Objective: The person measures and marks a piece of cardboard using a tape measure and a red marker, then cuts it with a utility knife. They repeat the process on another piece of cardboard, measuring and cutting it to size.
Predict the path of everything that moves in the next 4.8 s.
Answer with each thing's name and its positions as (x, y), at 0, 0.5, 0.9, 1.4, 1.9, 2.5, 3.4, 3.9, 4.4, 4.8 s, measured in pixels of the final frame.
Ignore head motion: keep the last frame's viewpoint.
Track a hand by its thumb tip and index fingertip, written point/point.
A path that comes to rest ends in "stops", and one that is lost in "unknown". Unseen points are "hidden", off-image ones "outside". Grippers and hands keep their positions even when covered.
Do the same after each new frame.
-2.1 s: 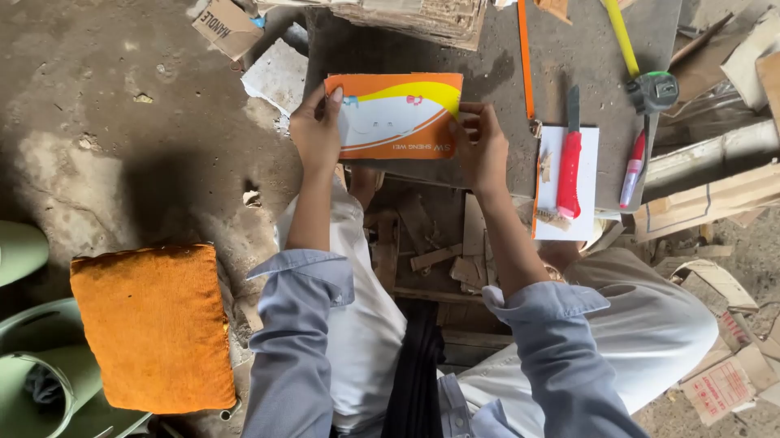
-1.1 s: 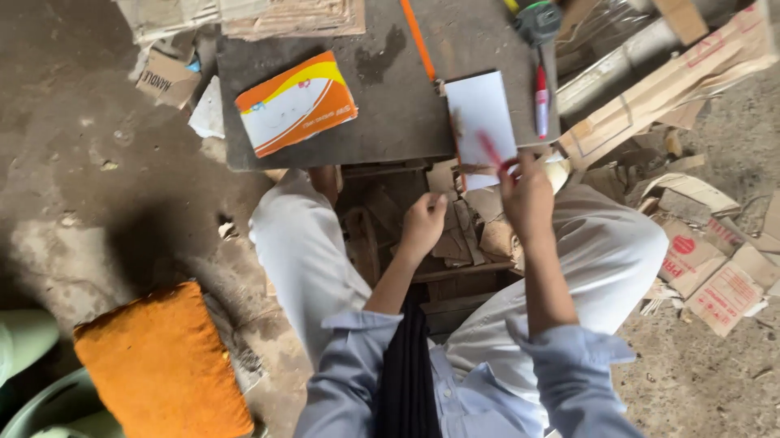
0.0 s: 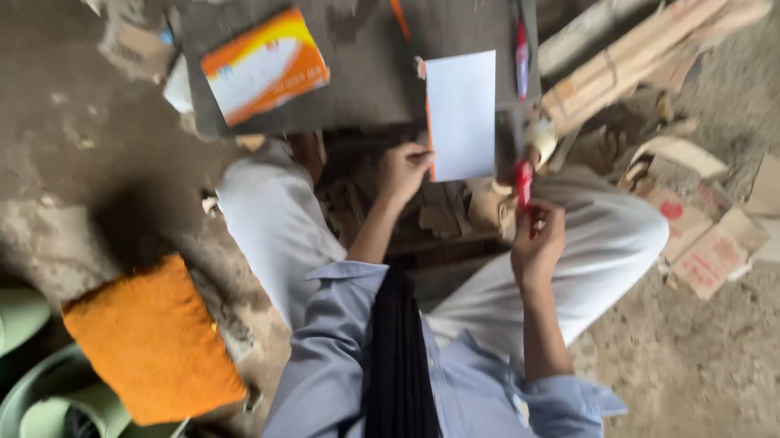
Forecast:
red utility knife: (523, 176) (484, 123) (425, 63) stops
white card with orange edge: (461, 116) (429, 227) stops
green and black tape measure: outside outside outside outside outside (472, 120) (409, 70) (422, 30) (424, 20) (424, 19)
left hand: (436, 156)/(430, 150) (386, 200)/(375, 186) (386, 198)/(368, 154) (332, 182)/(432, 163) (263, 158)/(325, 139) (360, 158)/(346, 116) (295, 89)/(289, 81) (281, 100)/(235, 98) (308, 105)/(244, 91) (306, 104)/(240, 92)
right hand: (526, 211)/(533, 205) (488, 156)/(495, 149) (445, 129)/(439, 105) (472, 114)/(484, 76) (503, 8)/outside (492, 107)/(465, 106) (407, 51)/(397, 60) (414, 8)/(426, 29) outside/(420, 13) outside/(416, 16)

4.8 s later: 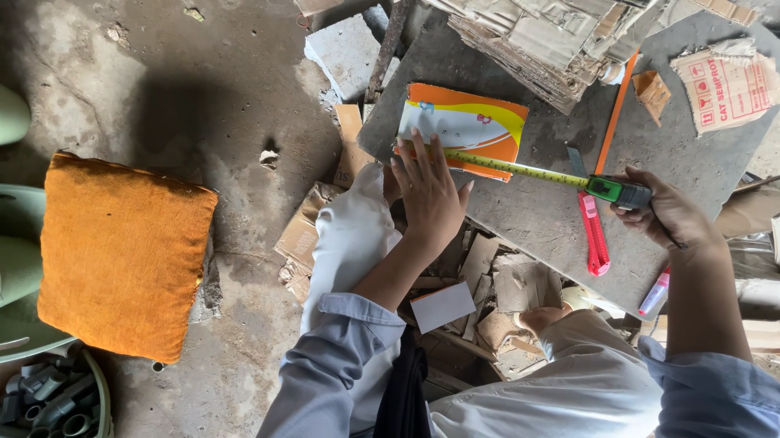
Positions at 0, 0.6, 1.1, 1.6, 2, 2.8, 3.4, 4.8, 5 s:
green and black tape measure: (618, 192) (623, 191) (616, 186) (608, 187) (615, 192) (648, 256) (633, 258) stops
long folded cardboard with red print: (758, 336) (758, 336) (758, 336) (758, 336) (758, 336) (758, 336) (758, 336) (698, 319) (715, 390)
brown cardboard strip: outside outside outside outside outside outside outside outside (776, 280)
left hand: (472, 181)/(433, 134) (470, 181)/(433, 135) (470, 181)/(443, 135) (474, 184)/(450, 138) (485, 169)/(447, 125) (552, 244)/(544, 197) outside/(719, 410) (711, 318)/(717, 312) (763, 331)/(763, 320)
right hand: (627, 168)/(612, 183) (633, 165)/(610, 181) (624, 160)/(624, 184) (618, 159)/(618, 182) (630, 163)/(602, 179) (659, 257)/(673, 255) outside (764, 349)/outside outside

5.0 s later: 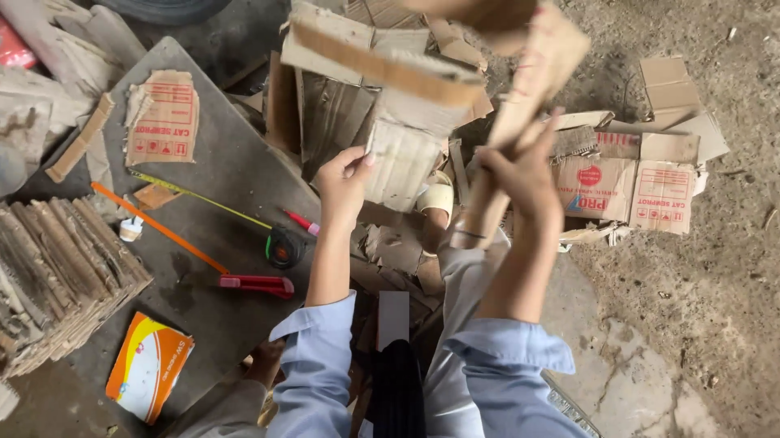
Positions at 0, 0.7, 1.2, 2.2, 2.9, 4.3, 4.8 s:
grey cardboard piece with ring marks: hidden hidden hidden (249, 389) (172, 373) (160, 405) (140, 379)
long folded cardboard with red print: (518, 122) (628, 225) stops
brown cardboard strip: (384, 67) (486, 133) (542, 169) stops
left hand: (374, 157)/(369, 147) (415, 197)/(379, 178) (387, 210)/(344, 195) (198, 410)/(196, 407) (121, 420)/(129, 409) (109, 433)/(122, 395) (60, 426)/(86, 406)
right hand: (468, 150)/(554, 106) (509, 146)/(517, 136) (387, 153)/(402, 146) (249, 337)/(253, 322) (184, 320)/(189, 311) (253, 280)/(248, 269) (272, 288)/(255, 266)

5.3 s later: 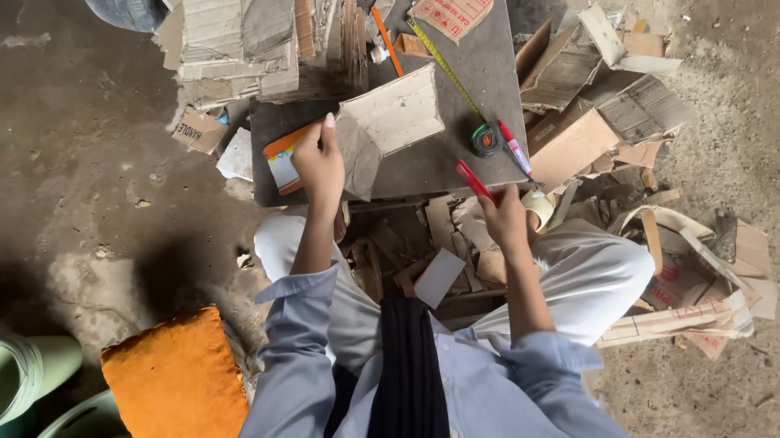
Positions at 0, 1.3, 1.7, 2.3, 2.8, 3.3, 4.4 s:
red utility knife: (473, 180) (413, 153) (398, 140) (406, 147) (408, 142) (416, 163) (420, 165)
grey cardboard piece with ring marks: (380, 128) (418, 141) (418, 144) (423, 143) (428, 143) stops
left hand: (325, 125)/(333, 125) (381, 126)/(378, 126) (377, 133)/(378, 130) (389, 132)/(385, 135) (398, 140)/(381, 135) (373, 142)/(378, 149) (372, 144)/(381, 156)
right hand: (477, 199)/(494, 195) (437, 191)/(427, 163) (430, 181)/(409, 145) (451, 203)/(416, 150) (438, 174)/(419, 144) (451, 199)/(427, 160) (462, 199)/(432, 158)

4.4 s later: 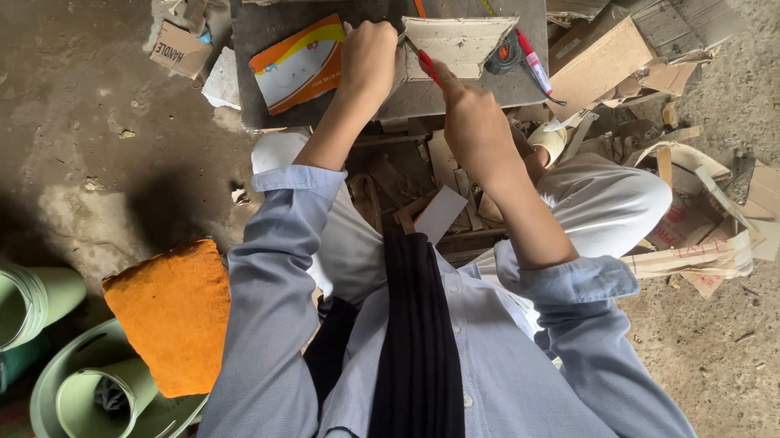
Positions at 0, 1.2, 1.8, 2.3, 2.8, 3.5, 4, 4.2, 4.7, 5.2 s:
red utility knife: (428, 66) (416, 64) (425, 97) (423, 84) (428, 87) (429, 90) (477, 122) (496, 72) outside outside
grey cardboard piece with ring marks: (441, 52) (441, 50) (435, 46) (437, 61) (437, 61) (417, 54) (390, 72) (404, 102) (432, 63) (436, 79)
left hand: (373, 51)/(383, 64) (386, 47)/(388, 66) (395, 43)/(387, 43) (412, 57)/(400, 70) (407, 48)/(396, 57) (390, 39)/(372, 39) (372, 45)/(350, 55) (388, 91)/(380, 87) (379, 98)/(356, 66) (415, 63)/(412, 36)
right hand: (473, 109)/(442, 59) (449, 89)/(426, 71) (445, 140)/(433, 103) (454, 128)/(430, 80) (461, 137)/(439, 93) (456, 129)/(439, 90) (468, 148)/(465, 154) (476, 99)/(476, 107) (482, 45)/(491, 20) (463, 44)/(485, 27)

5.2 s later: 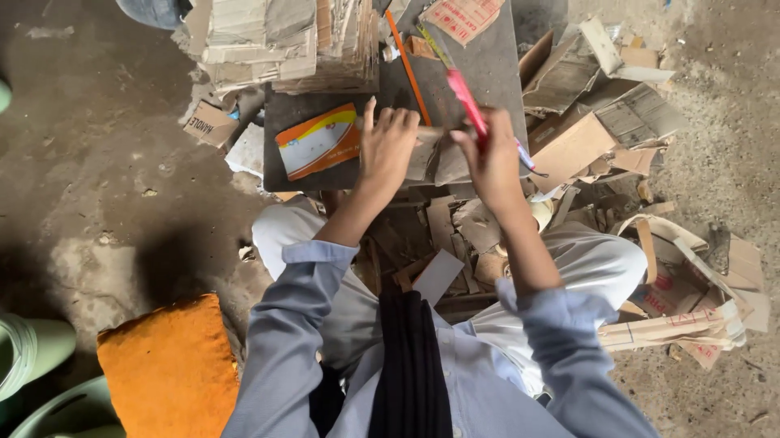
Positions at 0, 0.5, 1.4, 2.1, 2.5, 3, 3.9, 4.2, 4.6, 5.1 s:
red utility knife: (463, 95) (456, 182) (423, 130) (505, 165) (571, 168) (530, 199) (420, 269) (436, 257) (429, 268) (432, 252)
grey cardboard piece with ring marks: (433, 156) (442, 147) (443, 124) (445, 149) (488, 140) (454, 216) (399, 249) (405, 243) (398, 251) (397, 240)
plain pale cardboard piece: hidden hidden hidden (365, 197) (375, 137) (408, 129) stops
left hand: (415, 143)/(413, 123) (410, 139)/(411, 138) (402, 124)/(406, 119) (331, 194)/(327, 199) (338, 143)/(331, 150) (397, 207)/(402, 210) (385, 258)/(390, 274) (385, 257)/(390, 275) (381, 259)/(386, 275) (378, 253)/(385, 271)
right hand: (453, 131)/(471, 119) (468, 217)/(466, 191) (448, 169)/(429, 130) (476, 185)/(484, 189) (529, 186)/(537, 192) (504, 226)/(514, 225) (428, 287)/(427, 285) (439, 279)/(442, 272) (440, 288)/(440, 279) (437, 274)/(432, 273)

